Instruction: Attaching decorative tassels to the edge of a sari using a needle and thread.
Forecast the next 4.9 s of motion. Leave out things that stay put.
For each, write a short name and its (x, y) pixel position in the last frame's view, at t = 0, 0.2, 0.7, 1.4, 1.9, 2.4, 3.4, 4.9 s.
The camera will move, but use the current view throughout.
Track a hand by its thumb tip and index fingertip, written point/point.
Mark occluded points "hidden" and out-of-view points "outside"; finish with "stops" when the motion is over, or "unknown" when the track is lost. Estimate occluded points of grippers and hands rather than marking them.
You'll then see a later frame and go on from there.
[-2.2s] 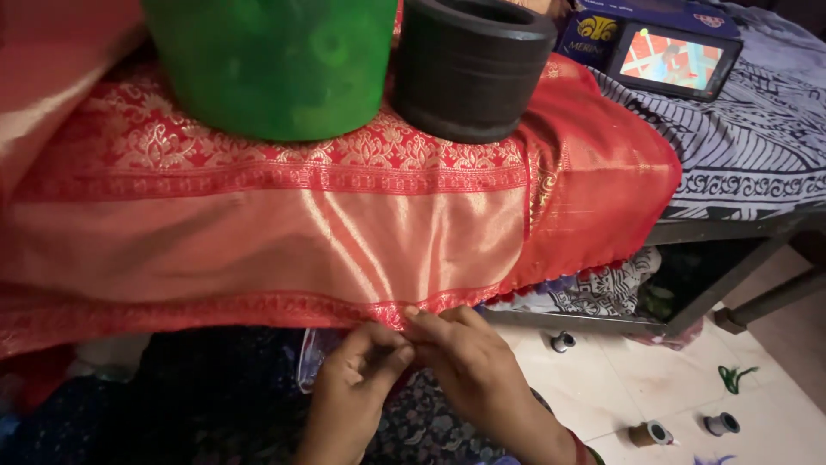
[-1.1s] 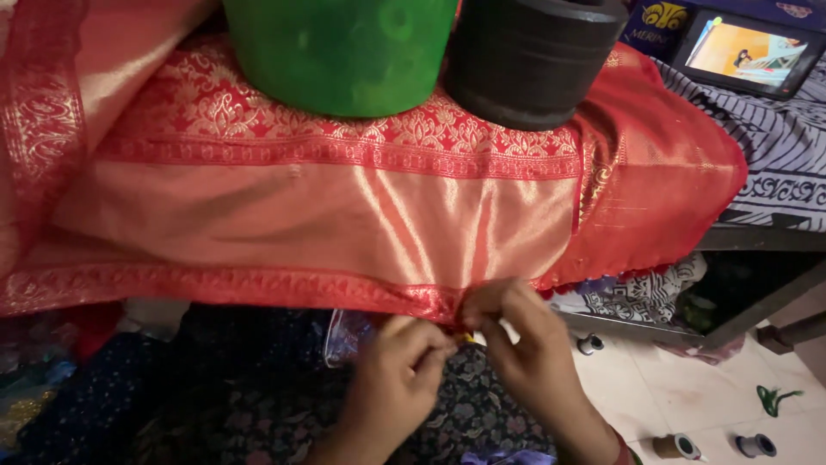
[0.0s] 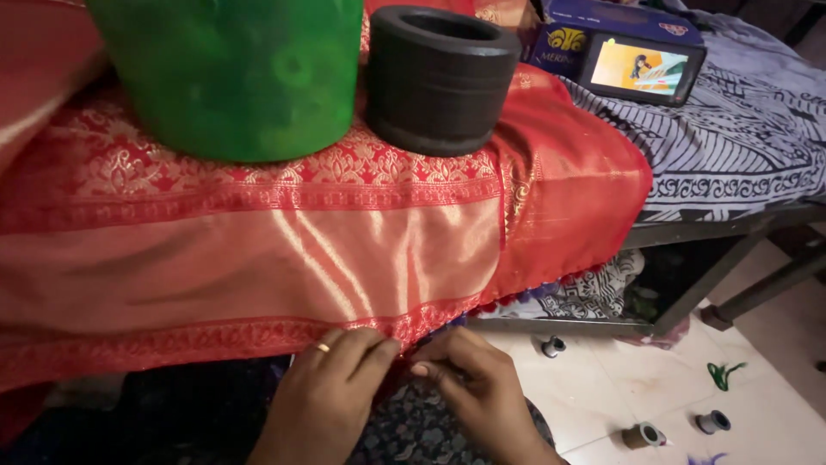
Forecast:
red thread bundle: (391, 382) (386, 381) (380, 383) (373, 387) (388, 366) hidden hidden (384, 381)
left hand: (378, 377)/(393, 337) (364, 377)/(379, 348) (379, 368)/(416, 334) (360, 366)/(367, 348) (373, 341)/(369, 340) (395, 360)/(392, 349) (387, 363)/(382, 343) (386, 358)/(373, 358)
right hand: (421, 371)/(422, 363) (420, 372)/(421, 362) (417, 378)/(420, 369) (416, 365)/(410, 356) (434, 369)/(407, 356) (413, 368)/(409, 353) (402, 355)/(395, 334) (428, 358)/(427, 355)

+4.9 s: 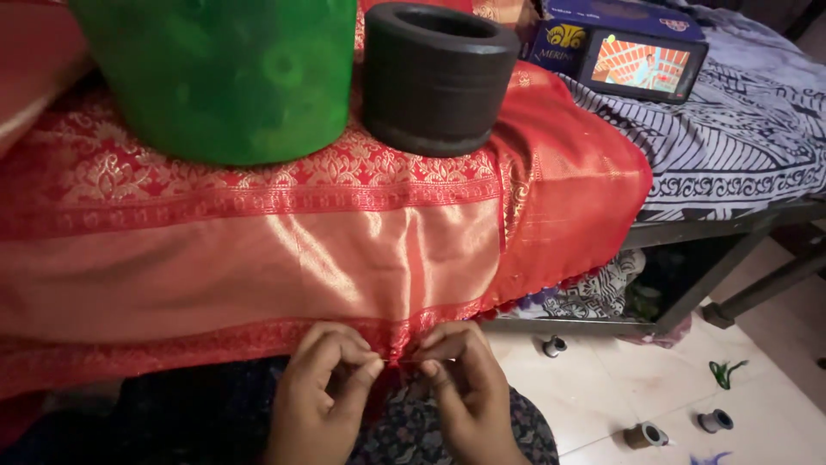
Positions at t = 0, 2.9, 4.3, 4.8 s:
red thread bundle: (381, 390) (371, 387) (311, 456) (342, 423)
left hand: (383, 366)/(369, 366) (389, 340)/(397, 352) outside unknown
right hand: (425, 366)/(425, 363) (623, 428)/(613, 418) unknown

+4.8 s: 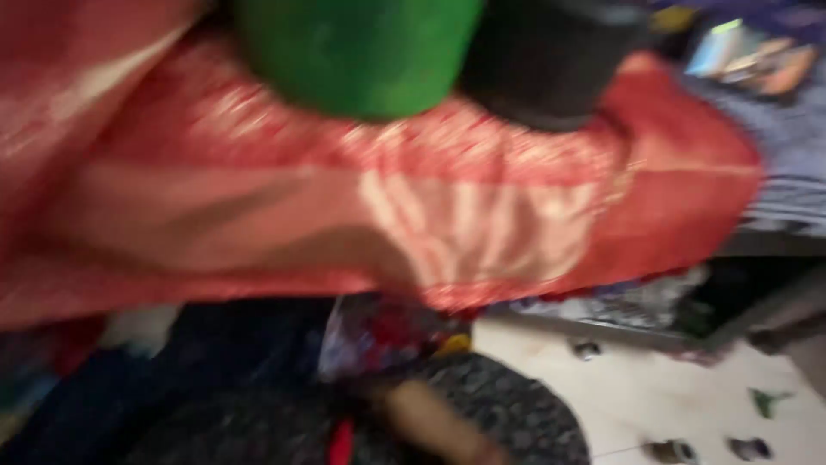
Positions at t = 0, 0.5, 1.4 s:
red thread bundle: (387, 377) (416, 353) (599, 369)
right hand: (379, 407)/(367, 405) (494, 321)/(490, 307) (722, 332)/(693, 326)

